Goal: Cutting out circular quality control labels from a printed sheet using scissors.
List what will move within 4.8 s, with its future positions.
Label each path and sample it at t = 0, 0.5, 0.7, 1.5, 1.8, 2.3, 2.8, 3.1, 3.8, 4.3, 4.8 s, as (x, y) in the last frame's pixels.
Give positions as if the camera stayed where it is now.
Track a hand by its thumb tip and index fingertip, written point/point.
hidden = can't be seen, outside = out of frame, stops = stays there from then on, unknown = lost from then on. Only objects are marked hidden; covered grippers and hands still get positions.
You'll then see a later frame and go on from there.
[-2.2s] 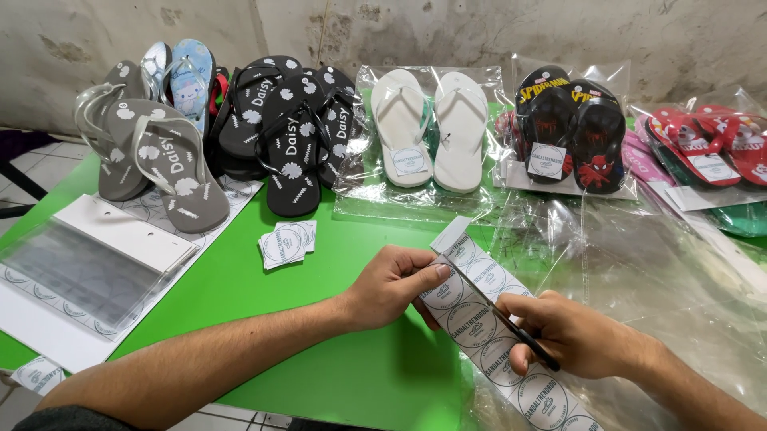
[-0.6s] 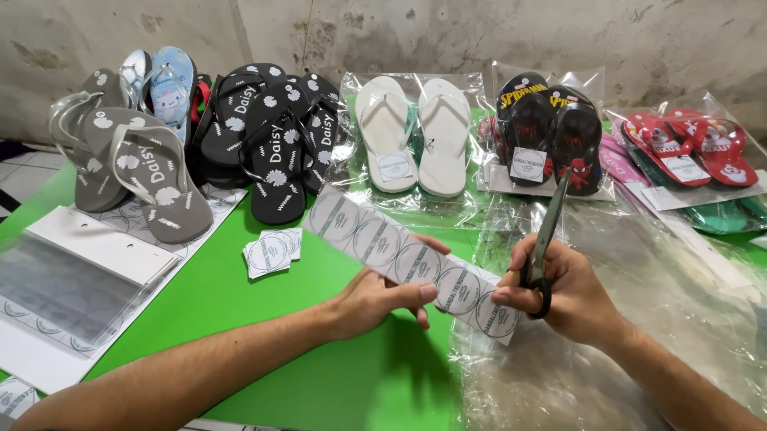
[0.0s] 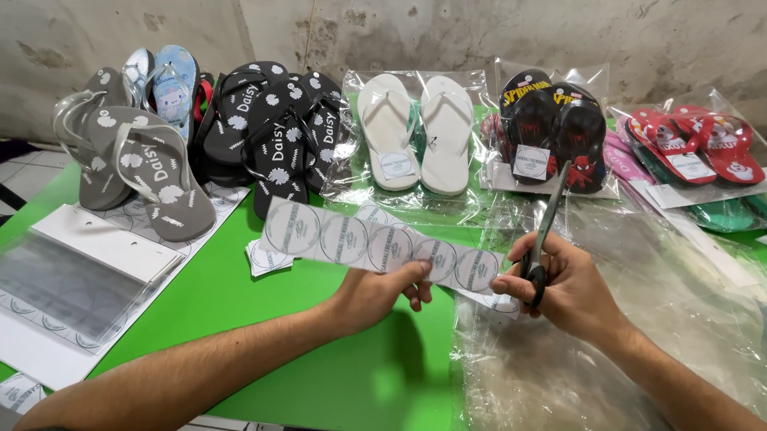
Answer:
black-handled scissors: (539, 245) (519, 258) (515, 270) (552, 247) (548, 241) (516, 262) (510, 305) (507, 308) stops
strip of round printed labels: (383, 247) (352, 232) (349, 228) (395, 276) (404, 301) (394, 312) (379, 295) (377, 301) stops
left hand: (425, 268)/(427, 287) (405, 234)/(428, 251) (403, 230)/(431, 239) (445, 290)/(469, 281) (435, 302)/(459, 280) (429, 285)/(447, 292) (408, 275)/(433, 256) (423, 257)/(428, 263) (427, 267)/(431, 278) stops
right hand: (497, 287)/(511, 261) (492, 304)/(491, 278) (490, 319)/(485, 283) (506, 288)/(518, 258) (511, 286)/(518, 255) (499, 301)/(497, 277) (504, 345)/(506, 324) (500, 349)/(504, 331) (500, 347)/(498, 328) (502, 346)/(496, 325) (503, 343)/(495, 321)

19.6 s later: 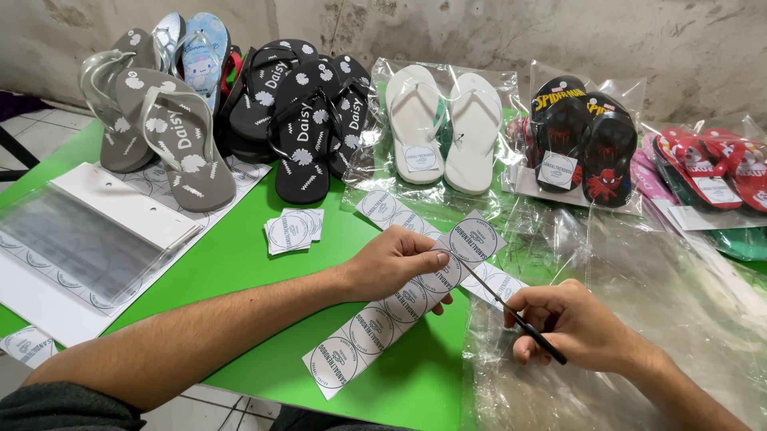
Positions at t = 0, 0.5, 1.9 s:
left hand: (452, 261)/(451, 284) (452, 262)/(455, 285) (451, 259)/(411, 275)

